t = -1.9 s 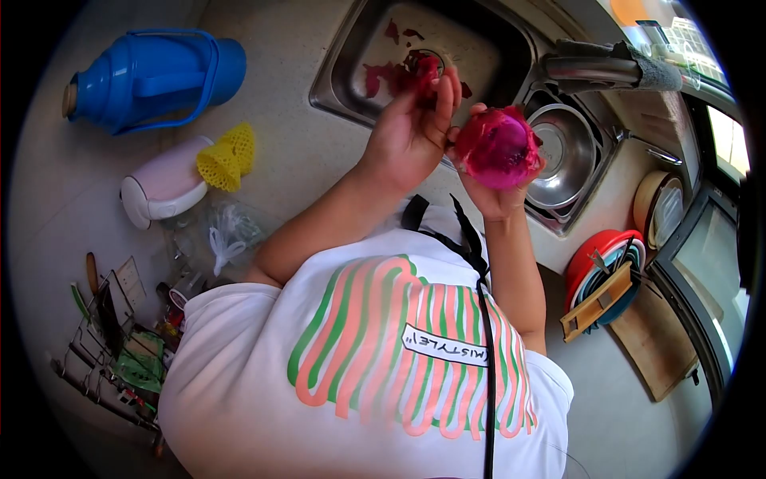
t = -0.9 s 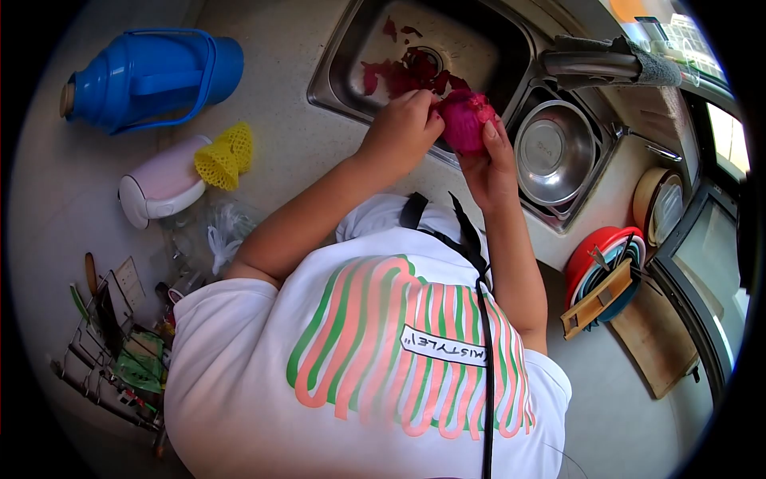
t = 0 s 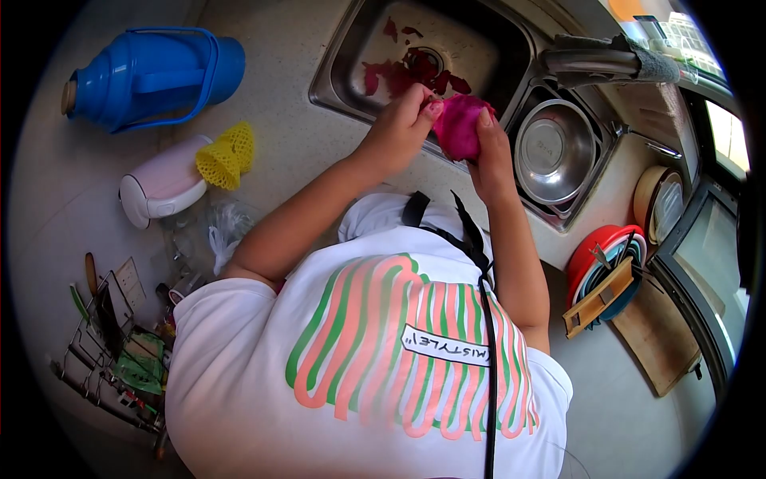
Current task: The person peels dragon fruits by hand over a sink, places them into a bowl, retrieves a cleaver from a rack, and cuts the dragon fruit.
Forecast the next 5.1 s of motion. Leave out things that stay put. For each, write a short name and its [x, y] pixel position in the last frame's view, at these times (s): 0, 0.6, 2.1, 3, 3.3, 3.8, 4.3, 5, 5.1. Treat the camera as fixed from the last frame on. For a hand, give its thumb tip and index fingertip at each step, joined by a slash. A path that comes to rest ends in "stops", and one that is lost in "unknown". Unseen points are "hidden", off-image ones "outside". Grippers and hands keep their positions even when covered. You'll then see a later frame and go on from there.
large magenta dragon fruit: [463, 127] [463, 128] [463, 123] [475, 127] [483, 112] [459, 119] [469, 120] [477, 115] [478, 115]
left hand: [442, 106]/[435, 109] [435, 100]/[435, 112] [421, 110]/[428, 101] [398, 98]/[415, 107] [420, 83]/[443, 81] [437, 96]/[427, 103] [431, 91]/[442, 85] [413, 77]/[419, 72] [410, 77]/[416, 72]
right hand: [484, 109]/[465, 106] [483, 113]/[462, 107] [491, 103]/[462, 97] [522, 114]/[460, 94] [530, 106]/[467, 84] [487, 102]/[459, 90] [476, 103]/[462, 91] [502, 105]/[474, 83] [504, 106]/[476, 84]

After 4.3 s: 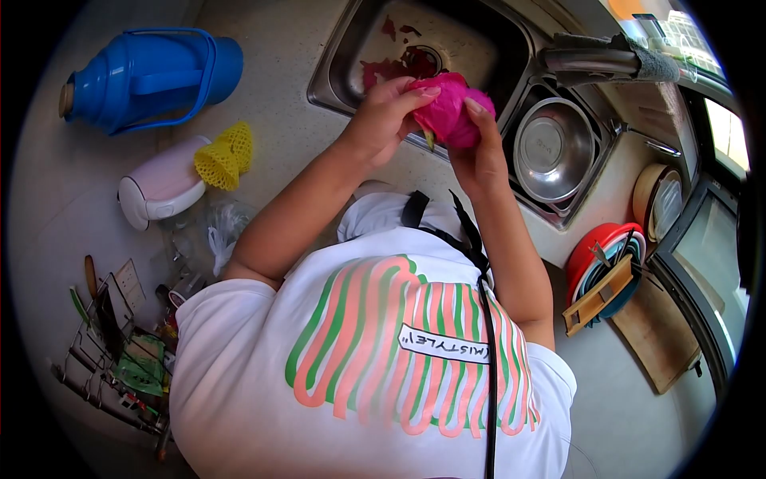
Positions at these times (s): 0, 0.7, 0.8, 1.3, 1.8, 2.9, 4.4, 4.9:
large magenta dragon fruit: [468, 119] [476, 114] [477, 114] [483, 125] [467, 121] [466, 132] [484, 132] [492, 127]
large sheet of pink dragon fruit peel: [438, 102] [429, 101] [429, 101] [421, 104] [417, 82] [414, 59] [418, 75] [418, 75]
left hand: [430, 90]/[441, 84] [412, 76]/[418, 71] [409, 77]/[414, 71] [385, 72]/[400, 70] [448, 109]/[441, 88] [419, 83]/[412, 63] [440, 146]/[438, 137] [443, 162]/[438, 151]
right hand: [475, 102]/[461, 90] [501, 104]/[473, 82] [503, 105]/[475, 83] [514, 124]/[471, 88] [500, 116]/[465, 86] [495, 123]/[465, 110] [524, 122]/[474, 104] [535, 120]/[472, 100]

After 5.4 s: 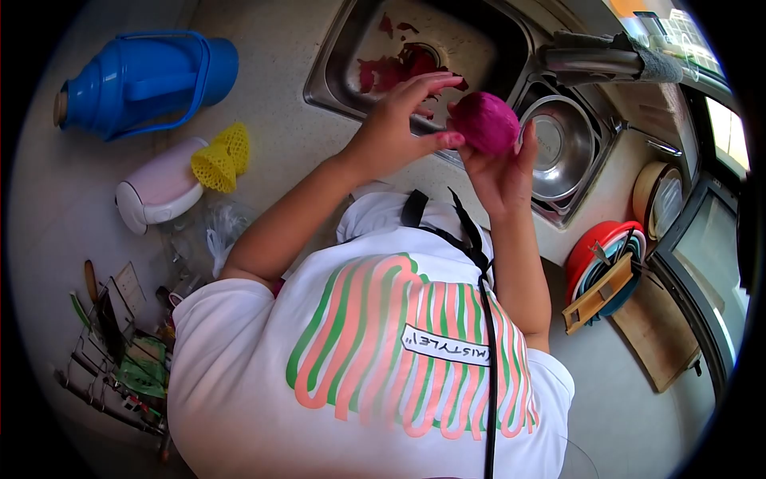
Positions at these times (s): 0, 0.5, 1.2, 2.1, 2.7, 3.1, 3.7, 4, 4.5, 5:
large magenta dragon fruit: [485, 122] [446, 137] [294, 290] [262, 295] [261, 293] [264, 285] [267, 281] [260, 296] [259, 315] [262, 330]
white bowl: hidden hidden [274, 296] [274, 296] [270, 304] [271, 311] [263, 322] stops
left hand: [457, 142]/[459, 81] [452, 176]/[447, 110] [304, 297]/[282, 293] [251, 303]/[240, 297] [270, 305]/[253, 300] [269, 294]/[262, 284] [274, 283]/[255, 286] [265, 298]/[248, 301] [266, 322]/[247, 316] [250, 337]/[244, 327]
right hand: [537, 119]/[480, 98] [521, 129]/[459, 131] [461, 177]/[450, 182] [269, 293]/[262, 283] [268, 304]/[248, 297] [275, 303]/[262, 288] [143, 336]/[137, 339] [107, 297]/[96, 303] [97, 288]/[88, 290] [100, 286]/[92, 281]

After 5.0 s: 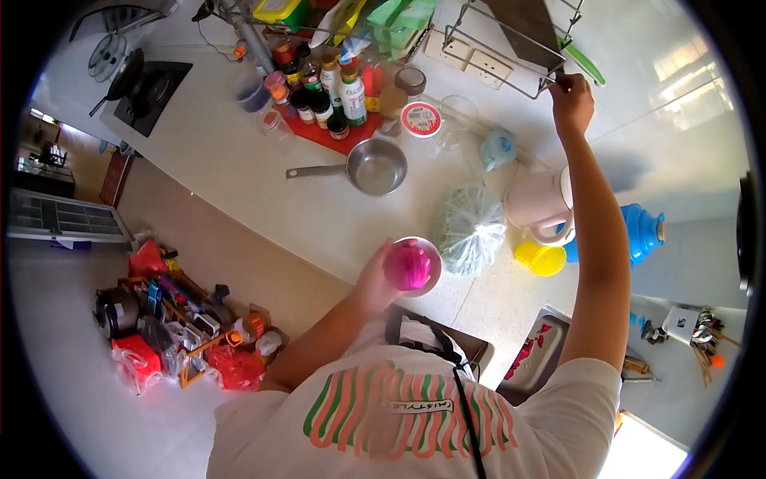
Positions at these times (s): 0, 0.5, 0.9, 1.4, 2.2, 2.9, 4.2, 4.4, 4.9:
cleaver with wooden handle: [529, 30] [615, 70] [564, 198] [441, 259] [419, 268] [421, 263] [455, 259] [454, 264] [448, 266]
left hand: [391, 240]/[414, 243] [388, 230]/[420, 232] [403, 229]/[430, 243] [403, 229]/[421, 233] [402, 242]/[427, 246] [402, 233]/[436, 242] [406, 236]/[420, 244] [418, 245]/[421, 242] [403, 236]/[422, 246]
right hand: [551, 81]/[564, 81] [575, 97]/[577, 105] [564, 253]/[556, 262] [457, 317]/[463, 337] [435, 321]/[444, 335] [435, 316]/[444, 331] [466, 322]/[469, 333] stops

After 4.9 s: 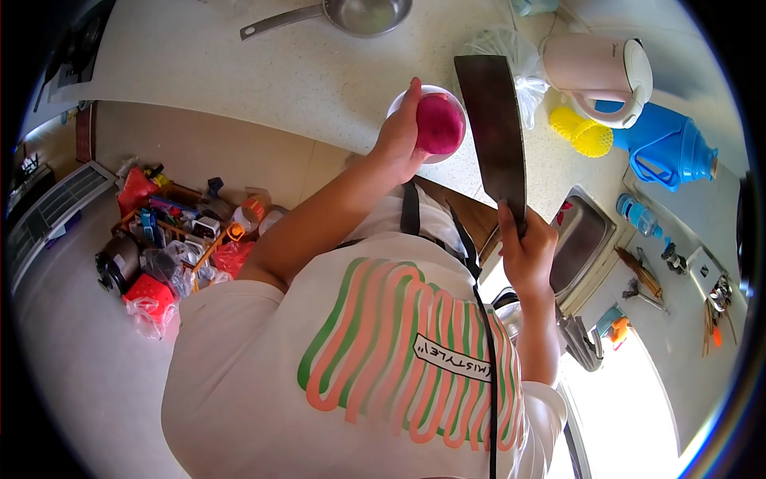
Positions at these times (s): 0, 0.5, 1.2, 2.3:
large magenta dragon fruit: [438, 123] [428, 124] stops
cleaver with wooden handle: [494, 134] [469, 135] [456, 148] [441, 144]
left hand: [414, 85]/[442, 99] [407, 82]/[442, 97] [399, 97]/[434, 94] [389, 87]/[438, 88]
right hand: [503, 209]/[510, 230] [489, 219]/[502, 236] [481, 226]/[496, 245] [465, 209]/[474, 226]

